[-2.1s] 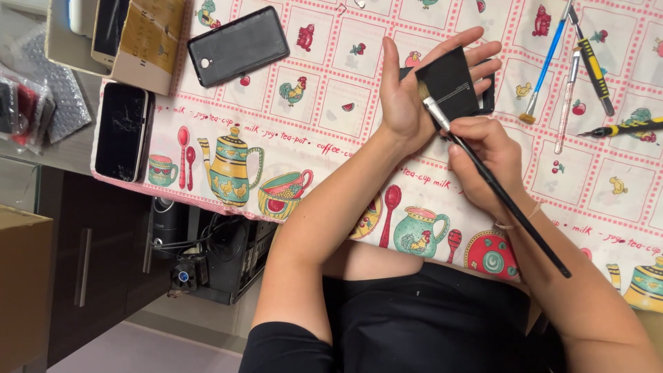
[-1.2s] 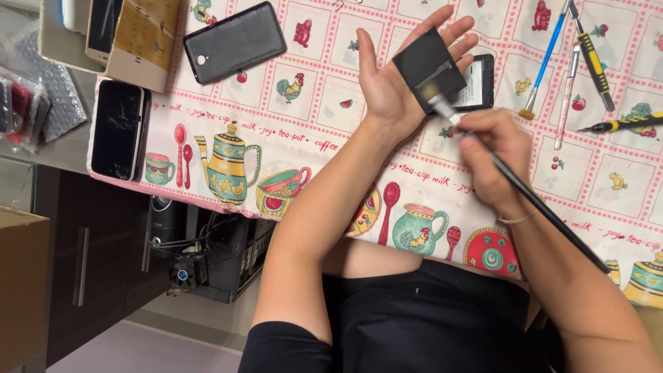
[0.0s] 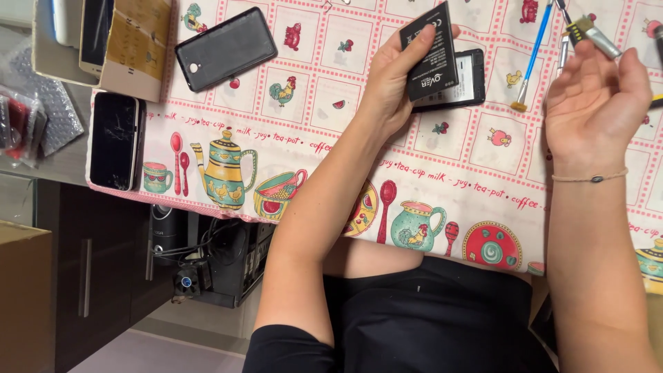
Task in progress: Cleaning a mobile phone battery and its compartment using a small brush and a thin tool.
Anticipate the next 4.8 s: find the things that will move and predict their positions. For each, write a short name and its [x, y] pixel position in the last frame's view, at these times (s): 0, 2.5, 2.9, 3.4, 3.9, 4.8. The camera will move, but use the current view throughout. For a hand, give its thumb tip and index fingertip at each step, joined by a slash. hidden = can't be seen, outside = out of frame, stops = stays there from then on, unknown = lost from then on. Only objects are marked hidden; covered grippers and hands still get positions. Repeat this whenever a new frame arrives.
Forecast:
black phone battery: [429, 52] [388, 34] [379, 39] [383, 44] [386, 47] [391, 54]
large brush with long black handle: [565, 15] [520, 150] stops
detachable wide brush head with silver ferrule: [599, 38] [578, 47] stops
small blue paintbrush: [536, 50] hidden [453, 79] [450, 78] [434, 100] [427, 105]
left hand: [432, 30]/[443, 22] [348, 23]/outside [328, 20]/outside [338, 22]/[383, 9] [339, 27]/[385, 16] [339, 32]/[387, 22]
right hand: [628, 53]/[603, 59] outside [475, 107]/[471, 89] [480, 106]/[466, 91] [468, 119]/[450, 110] [464, 124]/[445, 114]

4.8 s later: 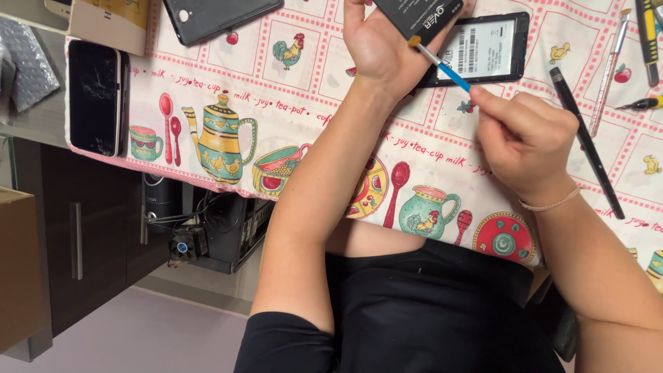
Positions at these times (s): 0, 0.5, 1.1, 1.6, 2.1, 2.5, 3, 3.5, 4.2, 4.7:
black phone battery: [420, 12] [420, 14] [427, 18] [435, 22] [440, 26] [446, 27] [440, 28] [446, 30] [457, 37] [461, 39]
small blue paintbrush: [456, 79] [476, 59] [469, 60] [445, 79] [466, 70] [486, 65] [483, 60] [453, 75] [492, 51] [497, 48]
left hand: outside outside outside outside outside outside outside outside outside/[510, 0] outside/[519, 3]
right hand: [497, 105]/[476, 92] [510, 92]/[491, 75] [503, 92]/[484, 75] [481, 100]/[466, 89] [490, 95]/[479, 75] [502, 89]/[491, 68] [502, 90]/[495, 70] [481, 101]/[468, 87] [510, 86]/[508, 61] [513, 83]/[509, 58]

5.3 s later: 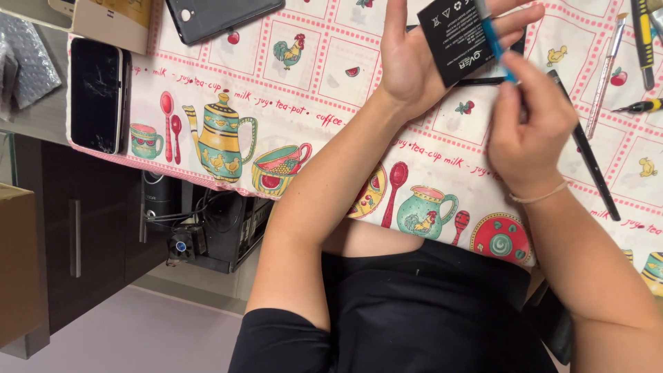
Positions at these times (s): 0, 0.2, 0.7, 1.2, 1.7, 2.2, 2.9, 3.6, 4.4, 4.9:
black phone battery: [461, 37] [458, 36] [445, 24] [448, 22] [487, 68] [467, 47] [469, 48] [473, 54] [464, 37] [449, 33]
large brush with long black handle: [585, 146] [585, 146] [585, 146] [585, 146] [589, 153] [591, 159] [634, 104] [619, 107] [639, 142] [644, 97]
detachable wide brush head with silver ferrule: hidden hidden hidden hidden [561, 50] [551, 21] [547, 19] [553, 27] hidden hidden
small blue paintbrush: [494, 44] [491, 48] [630, 33] outside stops
left hand: outside outside outside outside outside/[566, 32] outside outside outside/[545, 0] outside outside
right hand: [513, 84]/[509, 58] [508, 86]/[503, 62] [615, 44]/[614, 7] outside [564, 48]/[583, 46] [545, 93]/[565, 97] [575, 57]/[575, 44] [569, 56]/[582, 34] outside [637, 167]/[651, 145]

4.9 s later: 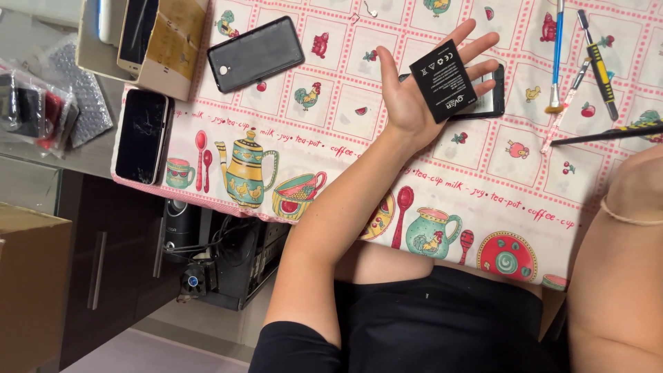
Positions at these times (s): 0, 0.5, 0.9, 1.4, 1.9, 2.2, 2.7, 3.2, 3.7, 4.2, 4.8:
black phone battery: [443, 81] [442, 82] [451, 84] [436, 81] [434, 80] [428, 78] [424, 76] [424, 79] [430, 83] [433, 85] [438, 88]
large brush with long black handle: [627, 134] [609, 147] [579, 168] [538, 196] [523, 201] [521, 196] [519, 197] [534, 188] [520, 200] [531, 187] [527, 184]
detachable wide brush head with silver ferrule: hidden hidden [488, 105] [464, 104] [456, 112] [466, 101] [435, 116] [468, 94] [433, 121] [468, 92] [468, 92]
left hand: [376, 46]/[473, 21] [383, 44]/[472, 29] [419, 53]/[482, 33] [397, 48]/[483, 33] [404, 57]/[481, 27] [387, 51]/[474, 32] [376, 47]/[463, 34] [387, 51]/[462, 33] [399, 60]/[468, 45] [401, 59]/[474, 45] [405, 56]/[478, 59]
right hand: [634, 197]/[644, 177] outside/[638, 76] [517, 114]/[505, 106] [488, 138]/[474, 119] [481, 144]/[473, 131] [483, 142]/[476, 126] [480, 153]/[460, 128] [494, 144]/[476, 116] [476, 158]/[453, 132] [492, 139]/[478, 110] [488, 138]/[476, 107]

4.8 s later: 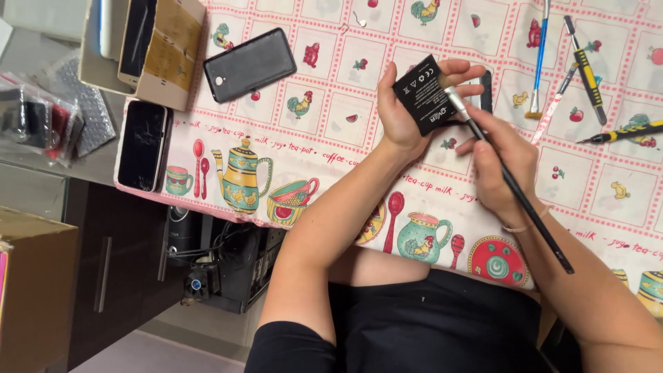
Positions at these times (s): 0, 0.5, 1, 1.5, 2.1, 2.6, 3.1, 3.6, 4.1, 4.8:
large brush with long black handle: [515, 189] [493, 199] [496, 197] [503, 185] [495, 193] [493, 186] [499, 182] [492, 186] [495, 177] [499, 184]
detachable wide brush head with silver ferrule: [454, 98] [419, 119] [427, 113] [460, 88] [428, 107] [435, 98] [444, 93] [424, 105] [444, 88] [437, 97]
left hand: [392, 64]/[464, 65] [408, 70]/[469, 63] [410, 59]/[473, 58] [415, 64]/[467, 50] [411, 57]/[467, 51] [415, 61]/[469, 56] [406, 62]/[465, 62] [412, 62]/[464, 64] stops
right hand: [475, 144]/[463, 113] [458, 155]/[445, 125] [457, 156]/[460, 137] [469, 134]/[478, 120] [457, 154]/[448, 123] [461, 146]/[451, 119] [463, 145]/[454, 117] [453, 151]/[444, 122] [462, 146]/[454, 115] [464, 145]/[454, 114]

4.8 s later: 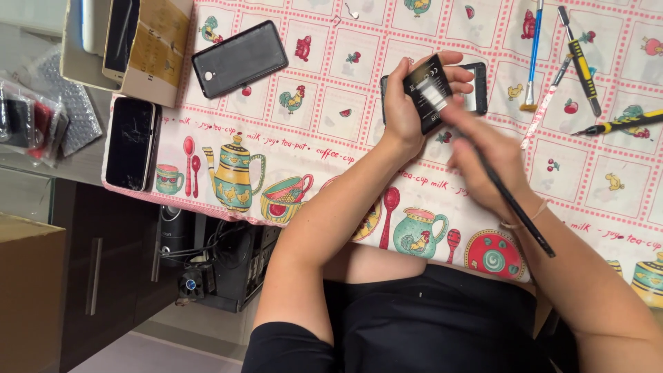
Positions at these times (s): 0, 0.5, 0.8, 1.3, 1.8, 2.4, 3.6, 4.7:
black phone battery: [429, 93] [429, 95] [429, 94] [427, 95] [431, 96] [425, 94] [435, 94] [417, 83]
large brush with long black handle: [495, 179] [495, 174] [489, 179] [484, 180] [497, 172] [488, 178] [497, 171] [478, 178]
detachable wide brush head with silver ferrule: [431, 92] [442, 88] [426, 94] [423, 98] [449, 76] [434, 91] [452, 75] [434, 87]
left hand: [407, 58]/[458, 60] [405, 56]/[463, 61] [395, 57]/[462, 61] [384, 58]/[459, 62] [379, 60]/[461, 62] [373, 55]/[459, 56] [410, 55]/[473, 43] [374, 38]/[448, 43]
right hand: [459, 140]/[449, 109] [461, 139]/[450, 109] [455, 142]/[444, 113] [454, 141]/[445, 110] [464, 134]/[458, 104] [457, 141]/[446, 111] [468, 132]/[462, 101] [451, 143]/[444, 111]

